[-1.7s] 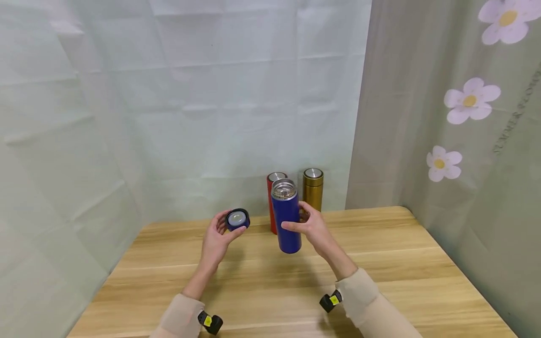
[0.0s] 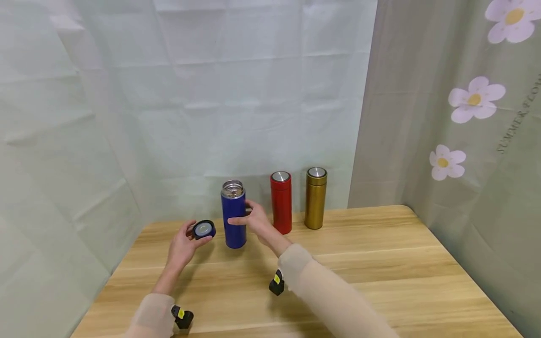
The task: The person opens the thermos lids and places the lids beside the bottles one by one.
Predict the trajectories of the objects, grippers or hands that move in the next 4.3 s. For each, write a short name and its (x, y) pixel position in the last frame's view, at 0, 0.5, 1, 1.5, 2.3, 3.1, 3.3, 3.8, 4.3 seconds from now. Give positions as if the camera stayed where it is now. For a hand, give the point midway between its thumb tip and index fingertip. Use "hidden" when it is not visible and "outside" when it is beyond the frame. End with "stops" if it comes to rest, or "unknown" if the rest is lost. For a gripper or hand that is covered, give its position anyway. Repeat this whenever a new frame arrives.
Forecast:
blue thermos bottle: (234, 218) (224, 218) (220, 221) stops
blue thermos lid: (204, 230) (201, 238) (201, 242) stops
left hand: (193, 230) (193, 239) (193, 244) (193, 245) (188, 218) (203, 208) (216, 207) (247, 213) (257, 214)
right hand: (224, 211) (213, 213) (210, 218) (211, 220) (222, 214) (251, 209) (260, 208) (283, 207) (289, 208)

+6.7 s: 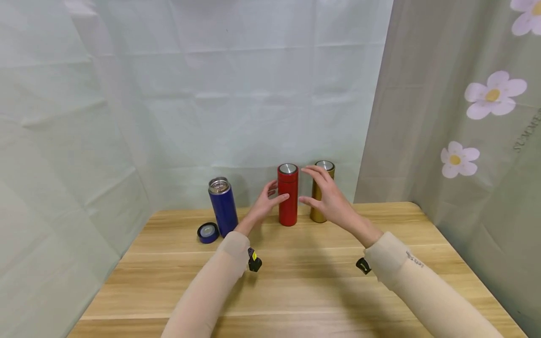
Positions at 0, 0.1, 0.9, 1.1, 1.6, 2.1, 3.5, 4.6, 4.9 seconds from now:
red thermos bottle: (288, 198) (288, 198) (288, 198) (288, 198) (289, 200) (288, 204) (293, 225) (299, 223) (296, 220)
red thermos lid with silver top: (287, 172) (287, 172) (287, 172) (287, 172) (287, 171) (286, 172) (296, 192) (299, 189) (299, 187)
left hand: (272, 187) (273, 188) (279, 190) (280, 190) (280, 190) (279, 194) (287, 213) stops

